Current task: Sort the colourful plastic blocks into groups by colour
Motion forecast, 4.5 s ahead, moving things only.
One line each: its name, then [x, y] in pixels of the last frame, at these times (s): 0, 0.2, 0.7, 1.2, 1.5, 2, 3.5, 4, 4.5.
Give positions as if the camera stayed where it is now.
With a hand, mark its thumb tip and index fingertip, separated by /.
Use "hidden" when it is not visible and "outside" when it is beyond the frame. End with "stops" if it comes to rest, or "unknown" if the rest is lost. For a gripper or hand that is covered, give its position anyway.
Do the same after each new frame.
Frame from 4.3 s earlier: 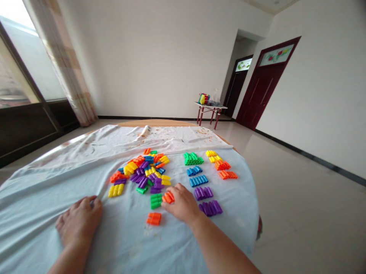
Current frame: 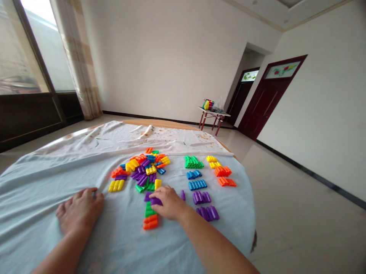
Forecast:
yellow two-tube block: [165, 193] [164, 197] [145, 206] [147, 207] [147, 199] [139, 196] [212, 156] [212, 157] [209, 155]
left hand: [101, 191]/[96, 191] [101, 191]/[97, 192] [100, 192]/[97, 191] [98, 187]/[97, 182] [150, 203]/[152, 188] [140, 201]/[140, 190] unknown
right hand: [152, 206]/[149, 197] [154, 202]/[153, 193] [155, 206]/[159, 206] [155, 211]/[151, 199] [154, 205]/[152, 193] [158, 204]/[159, 196] [211, 159]/[212, 156] [213, 161]/[216, 160] [206, 157]/[208, 157]

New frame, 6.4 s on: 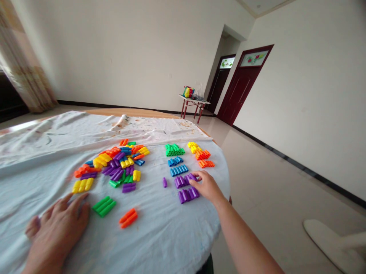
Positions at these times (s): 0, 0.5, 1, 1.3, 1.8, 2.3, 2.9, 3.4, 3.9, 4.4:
purple single-tube block: [165, 183] [165, 183] [165, 183] [163, 183] [175, 167] [186, 176] [185, 177] [186, 177] hidden hidden
purple three-tube block: [192, 178] [188, 194] [181, 191] [183, 192] [187, 194] stops
right hand: [192, 181]/[191, 175] [183, 199]/[184, 189] [172, 189]/[171, 184] [160, 186]/[159, 180] [173, 173]/[170, 168] [185, 176]/[183, 174] [184, 177]/[182, 175] [186, 178]/[183, 177] [146, 189]/[143, 186] [124, 194]/[130, 187]

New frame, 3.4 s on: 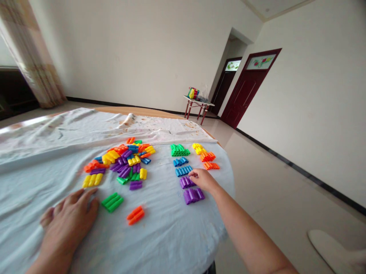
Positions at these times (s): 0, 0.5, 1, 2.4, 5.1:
orange two-tube block: [136, 215] [136, 215] [136, 215] [136, 215] [207, 157]
purple two-tube block: [136, 185] [136, 185] [136, 187] [199, 179] [198, 180]
right hand: [192, 178]/[188, 177] [154, 187]/[151, 184] [132, 191]/[137, 184] [204, 184]/[195, 175] [213, 157]/[209, 155]

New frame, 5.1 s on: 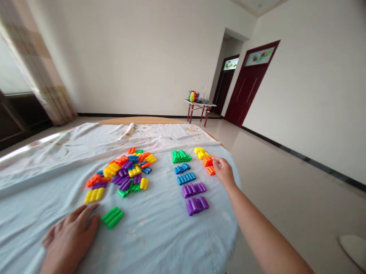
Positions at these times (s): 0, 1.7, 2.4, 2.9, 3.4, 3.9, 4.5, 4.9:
green three-tube block: [113, 218] [132, 204] [174, 157] [183, 155] [183, 155] [178, 154] [183, 156] [183, 156]
purple two-tube block: hidden [124, 186] [124, 186] [124, 186] [124, 186] [124, 186] [135, 190] [140, 191]
right hand: [214, 162]/[211, 159] [133, 211]/[130, 197] [176, 161]/[171, 151] [193, 157]/[187, 152] [191, 158]/[185, 153] [179, 153]/[173, 150] [118, 196]/[119, 187] [131, 202]/[128, 196]

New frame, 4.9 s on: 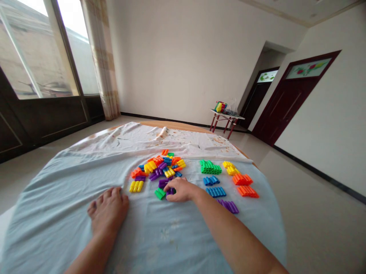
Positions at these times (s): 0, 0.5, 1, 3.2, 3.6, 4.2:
purple tube block: [164, 183] [159, 182] [159, 188] [239, 219] [236, 221] [236, 221]
right hand: [167, 199]/[163, 192] [162, 186]/[158, 179] [155, 192]/[159, 183] [244, 229]/[231, 210] [234, 208]/[225, 198] [173, 204]/[170, 190]

